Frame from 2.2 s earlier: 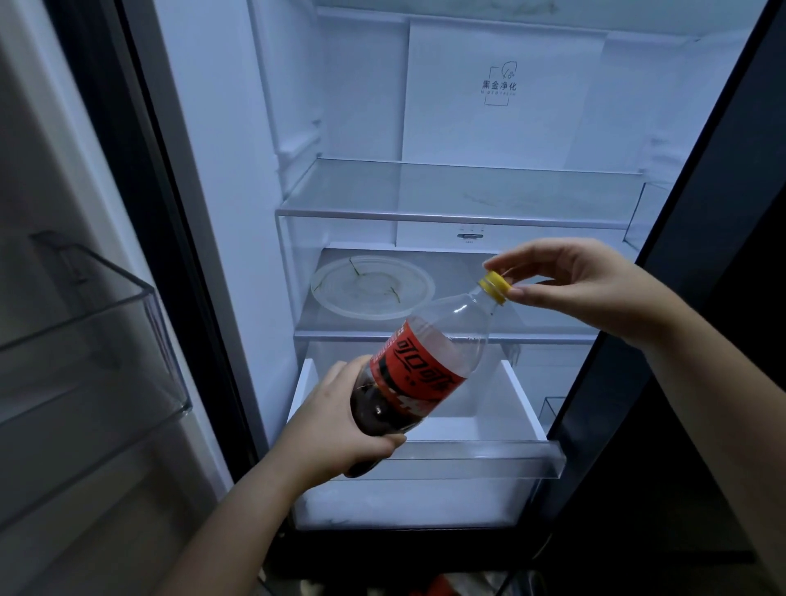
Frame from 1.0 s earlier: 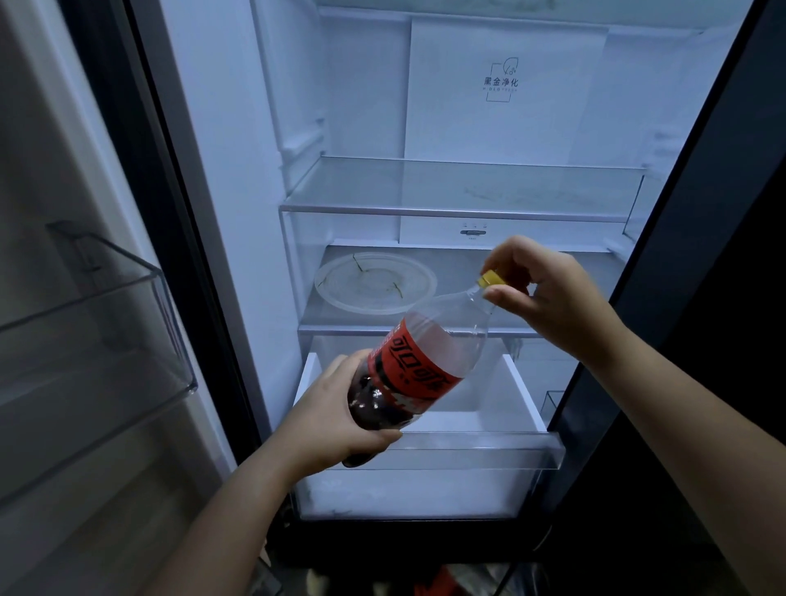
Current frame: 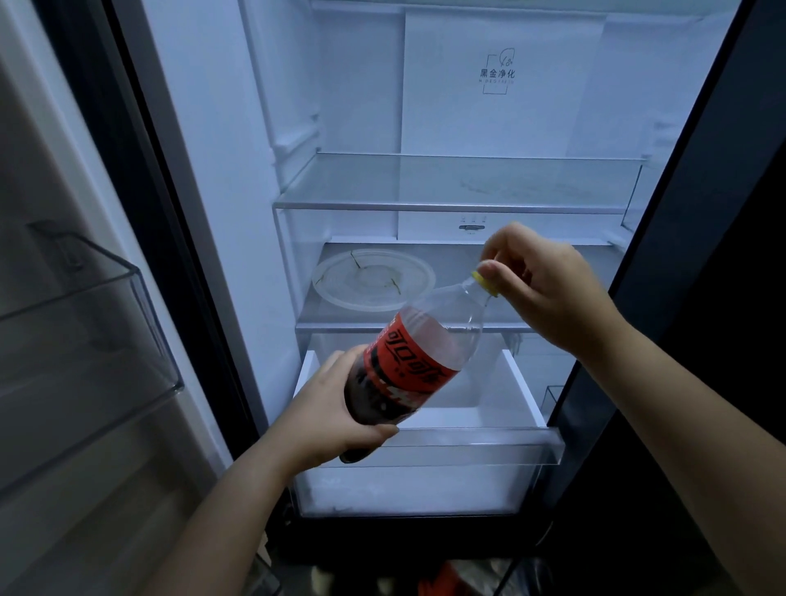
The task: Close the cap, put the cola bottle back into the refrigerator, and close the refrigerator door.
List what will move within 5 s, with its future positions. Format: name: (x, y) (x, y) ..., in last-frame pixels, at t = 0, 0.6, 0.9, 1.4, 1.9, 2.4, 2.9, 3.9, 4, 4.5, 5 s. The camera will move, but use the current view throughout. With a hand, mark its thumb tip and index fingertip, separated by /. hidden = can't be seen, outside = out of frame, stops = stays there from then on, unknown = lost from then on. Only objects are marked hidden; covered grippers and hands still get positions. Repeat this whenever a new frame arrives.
cola bottle with red label: (409, 359) (402, 358) (411, 362) (434, 385) (432, 383) (425, 380) (416, 399) (419, 411) stops
yellow bottle cap: (485, 281) (480, 269) hidden hidden hidden (490, 367) (472, 405) (474, 412) (474, 412) hidden hidden
translucent fridge drawer: (425, 430) (425, 430) (425, 430) (425, 430) (425, 430) (425, 430) (425, 430) (425, 430) (425, 430) (418, 427) (414, 396)
left hand: (389, 429)/(390, 358) (383, 432)/(387, 359) (388, 430)/(389, 357) (394, 427)/(398, 338) (398, 413)/(396, 351) (405, 404)/(398, 358) (396, 418)/(393, 370) (410, 394)/(403, 373) (406, 456)/(396, 410) (392, 483)/(384, 426) (397, 424)/(387, 367)
right hand: (472, 260)/(488, 270) (459, 267)/(478, 270) (484, 265)/(499, 277) (470, 419)/(459, 346) (464, 403)/(464, 349) (479, 424)/(483, 424) (478, 425)/(486, 432) (484, 417)/(489, 425) (488, 421)/(486, 424) (458, 462)/(481, 422) (447, 411)/(469, 369)

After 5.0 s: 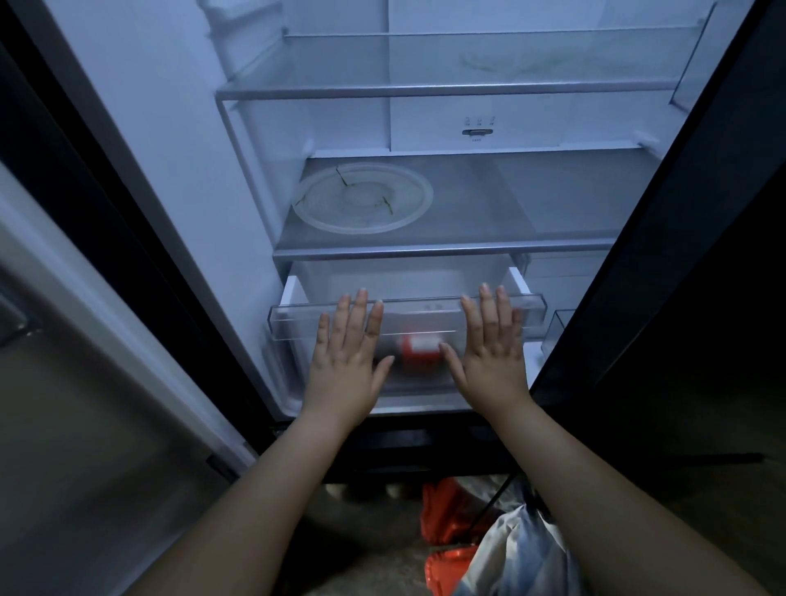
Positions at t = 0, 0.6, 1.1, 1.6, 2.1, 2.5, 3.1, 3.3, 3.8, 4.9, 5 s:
translucent fridge drawer: (408, 326) (401, 296) (419, 303) (419, 303) (419, 303) (419, 303) (419, 303) (419, 303) hidden hidden hidden
black refrigerator door: (86, 418) (86, 418) (86, 418) outside outside hidden hidden hidden hidden (415, 366) (408, 312)
left hand: (389, 355)/(375, 296) (369, 328)/(350, 284) (352, 368)/(343, 327) outside outside outside unknown
right hand: (444, 340)/(468, 295) (443, 331)/(461, 286) (424, 338)/(436, 298) (214, 582)/(189, 538) outside outside outside outside unknown

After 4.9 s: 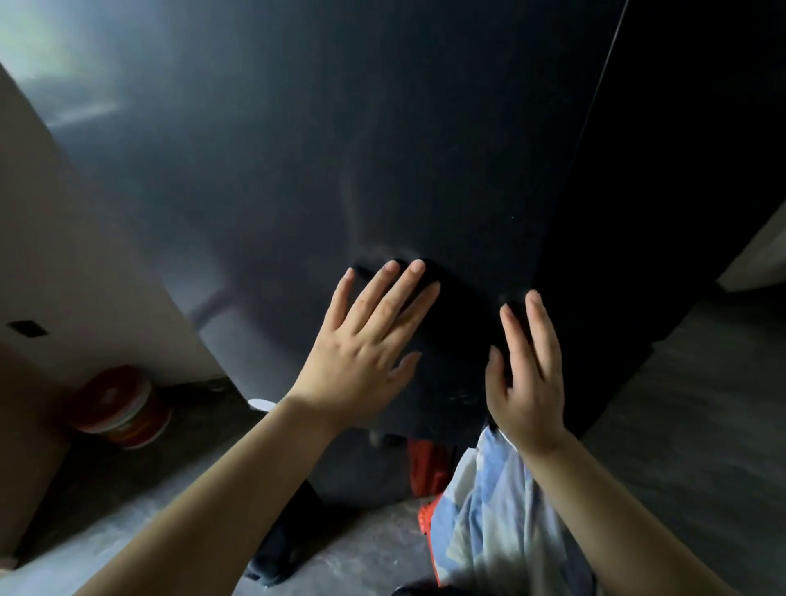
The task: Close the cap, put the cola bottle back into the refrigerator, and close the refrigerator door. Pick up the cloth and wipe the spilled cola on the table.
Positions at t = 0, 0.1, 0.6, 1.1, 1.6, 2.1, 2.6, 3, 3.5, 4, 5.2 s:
black refrigerator door: (344, 197) (341, 184) (332, 152) (323, 165) (140, 266) hidden hidden hidden hidden hidden hidden
left hand: (411, 344)/(427, 278) (410, 327)/(429, 265) (410, 296)/(426, 221) (402, 298)/(400, 230) outside unknown
right hand: (502, 339)/(511, 304) (498, 320)/(503, 284) (437, 277)/(458, 227) (427, 274)/(447, 232) outside unknown

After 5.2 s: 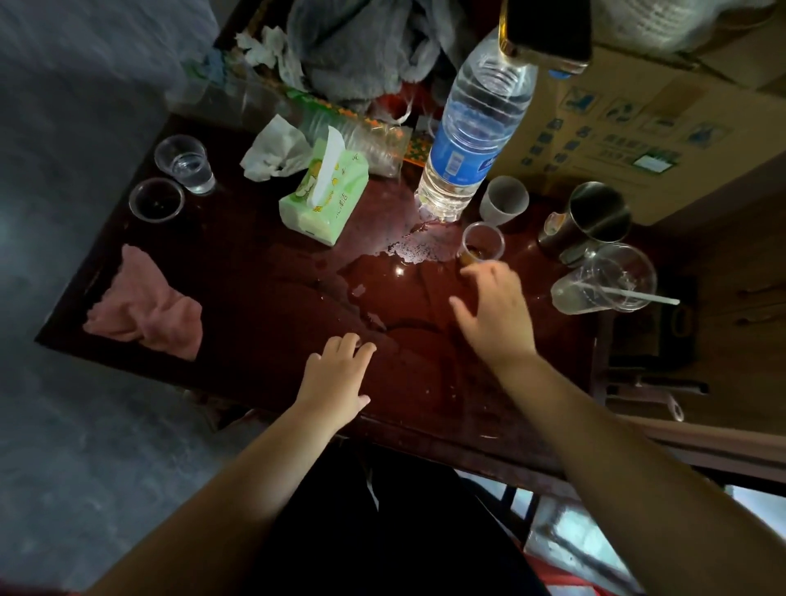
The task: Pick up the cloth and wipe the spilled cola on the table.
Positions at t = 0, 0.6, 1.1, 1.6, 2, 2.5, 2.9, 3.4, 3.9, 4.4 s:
small clear plastic cup with a little cola: (480, 246) (476, 242) (514, 302) (572, 338) (576, 337) stops
pink cloth: (145, 310) (145, 310) (145, 310) (145, 310) (145, 310) (145, 310) (145, 310) (154, 307) (233, 323) (282, 304)
left hand: (374, 390)/(371, 336) (370, 389)/(371, 338) (375, 391)/(374, 337) (374, 393)/(374, 338) (373, 393)/(373, 339) (371, 394)/(370, 337) (289, 398)/(305, 351) (172, 336)/(154, 285) (248, 359)/(258, 317) (310, 338)/(284, 288)
right hand: (455, 300)/(466, 275) (464, 251)/(481, 216) (500, 317)/(517, 277) (555, 344)/(591, 316) (555, 335)/(592, 318) (389, 408)/(394, 375) (381, 404)/(393, 375) (362, 403)/(386, 381) (364, 402)/(388, 379) (406, 408)/(452, 402)

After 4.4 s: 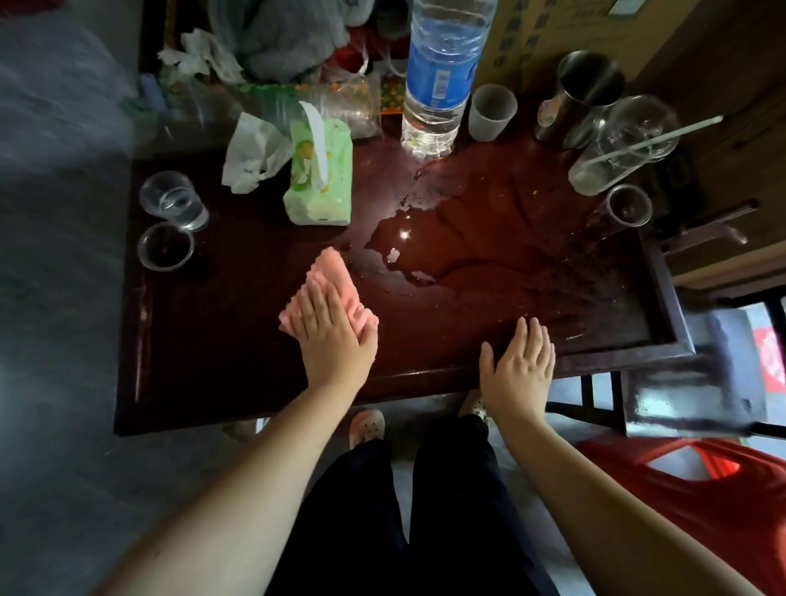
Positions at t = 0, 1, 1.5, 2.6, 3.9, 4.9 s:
pink cloth: (328, 299) (382, 228) (401, 214) (441, 193) (488, 210) (468, 214)
left hand: (369, 320)/(322, 283) (406, 256)/(388, 216) (415, 245)/(415, 207) (450, 216)/(455, 187) (481, 229)/(498, 212) (392, 282)/(375, 247)
right hand: (488, 343)/(528, 320) (553, 309)/(586, 292) (556, 310)/(584, 291) (556, 310)/(584, 293) (556, 311)/(582, 291) (439, 226)/(466, 197)

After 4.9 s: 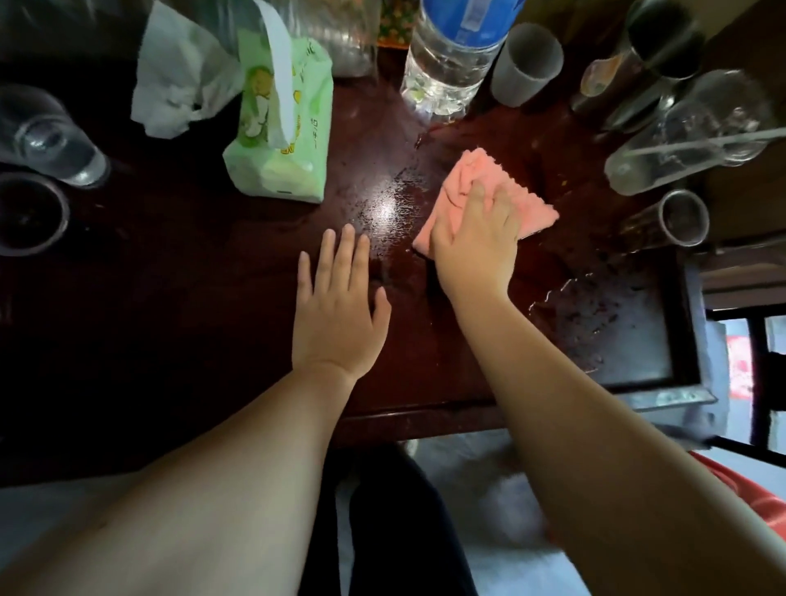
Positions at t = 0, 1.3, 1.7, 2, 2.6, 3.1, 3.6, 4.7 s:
pink cloth: (484, 204) (452, 154) (424, 171) (511, 167) (550, 205) (572, 235) (556, 279) (439, 234)
right hand: (444, 215)/(482, 181) (430, 150)/(447, 131) (415, 186)/(417, 156) (507, 166)/(533, 146) (550, 202)/(578, 195) (571, 244)/(564, 214) (547, 253)/(578, 228) (429, 266)/(404, 217)

